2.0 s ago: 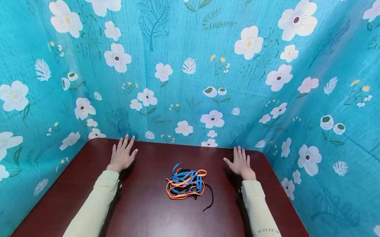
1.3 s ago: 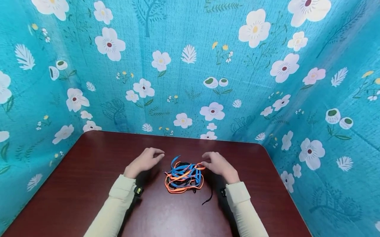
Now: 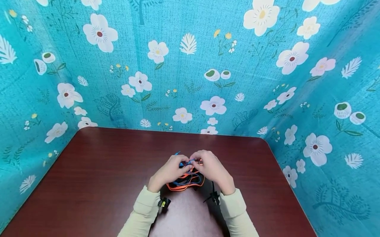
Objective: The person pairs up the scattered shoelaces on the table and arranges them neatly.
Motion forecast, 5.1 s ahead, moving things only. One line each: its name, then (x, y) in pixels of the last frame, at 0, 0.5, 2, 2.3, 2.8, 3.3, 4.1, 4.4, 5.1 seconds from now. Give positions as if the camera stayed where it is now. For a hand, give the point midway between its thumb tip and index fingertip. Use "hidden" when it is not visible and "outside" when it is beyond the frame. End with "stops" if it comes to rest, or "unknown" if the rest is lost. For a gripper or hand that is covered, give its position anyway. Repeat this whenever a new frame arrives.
blue shoelace: (189, 163) (189, 161) (181, 146) (180, 145) (195, 170) (196, 169) (190, 159) (187, 155) (179, 147)
left hand: (195, 167) (194, 164) (151, 141) (146, 140) (146, 141) (155, 173) (143, 163) (134, 155) (119, 142)
right hand: (193, 163) (194, 163) (219, 151) (223, 150) (228, 149) (228, 150) (237, 149) (240, 151) (244, 152)

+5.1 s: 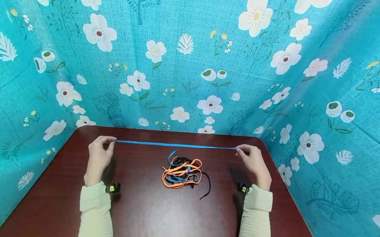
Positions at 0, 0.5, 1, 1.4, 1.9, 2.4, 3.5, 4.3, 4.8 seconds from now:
left hand: (117, 140) (112, 136) (115, 135) (120, 133) (121, 137) (121, 141) (125, 138) (134, 133) (167, 155)
right hand: (240, 150) (240, 151) (242, 151) (242, 150) (240, 148) (236, 149) (238, 146) (226, 139) (197, 167)

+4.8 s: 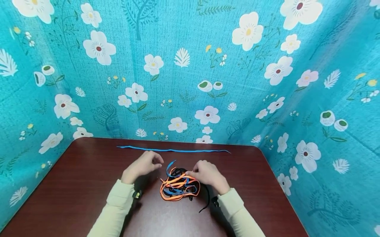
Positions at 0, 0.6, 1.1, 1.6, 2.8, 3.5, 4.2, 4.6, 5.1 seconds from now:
blue shoelace: (178, 191) (180, 187) (185, 176) (185, 167) (183, 158) (182, 156) stops
left hand: (165, 165) (180, 172) (188, 177) (180, 167) (154, 154) (140, 151) (124, 150) (120, 149) (114, 148)
right hand: (196, 177) (188, 178) (188, 177) (194, 174) (218, 164) (229, 160) (240, 159) (246, 158) (253, 157)

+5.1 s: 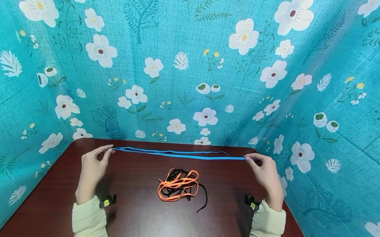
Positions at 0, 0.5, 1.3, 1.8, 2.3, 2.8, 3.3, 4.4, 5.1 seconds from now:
blue shoelace: (179, 156) (177, 156) (176, 161) (176, 167) (175, 170) (173, 162) (171, 158) (173, 153) (172, 152)
left hand: (114, 148) (106, 146) (108, 155) (113, 161) (114, 163) (116, 158) (116, 157) (120, 149) (119, 149)
right hand: (250, 157) (253, 159) (249, 165) (244, 172) (241, 172) (237, 165) (234, 162) (233, 157) (234, 157)

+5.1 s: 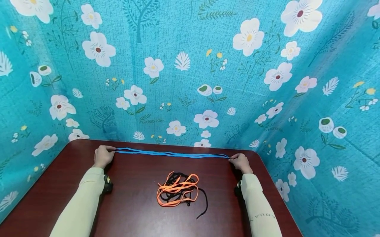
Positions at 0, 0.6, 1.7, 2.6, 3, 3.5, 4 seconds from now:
black shoelace: (188, 194) (188, 194) (189, 183) (187, 174) (185, 171) (192, 167) (195, 166)
left hand: (117, 151) (124, 148) (168, 166) (189, 178) (185, 174) (176, 164) (164, 158)
right hand: (235, 160) (225, 161) (192, 184) (189, 172) (191, 173) (199, 172) (202, 173)

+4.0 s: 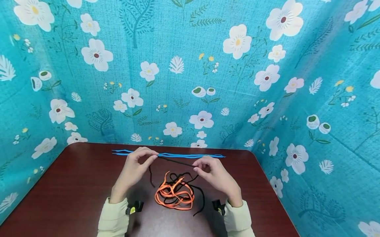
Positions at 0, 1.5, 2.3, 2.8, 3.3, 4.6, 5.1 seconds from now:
black shoelace: (190, 165) (193, 157) (181, 156) (181, 155) (179, 156) (176, 162) (169, 168)
left hand: (160, 156) (117, 145) (99, 145) (101, 146) (99, 147) (91, 149) (82, 158)
right hand: (197, 170) (222, 163) (235, 162) (240, 159) (244, 159) (257, 166) (255, 169)

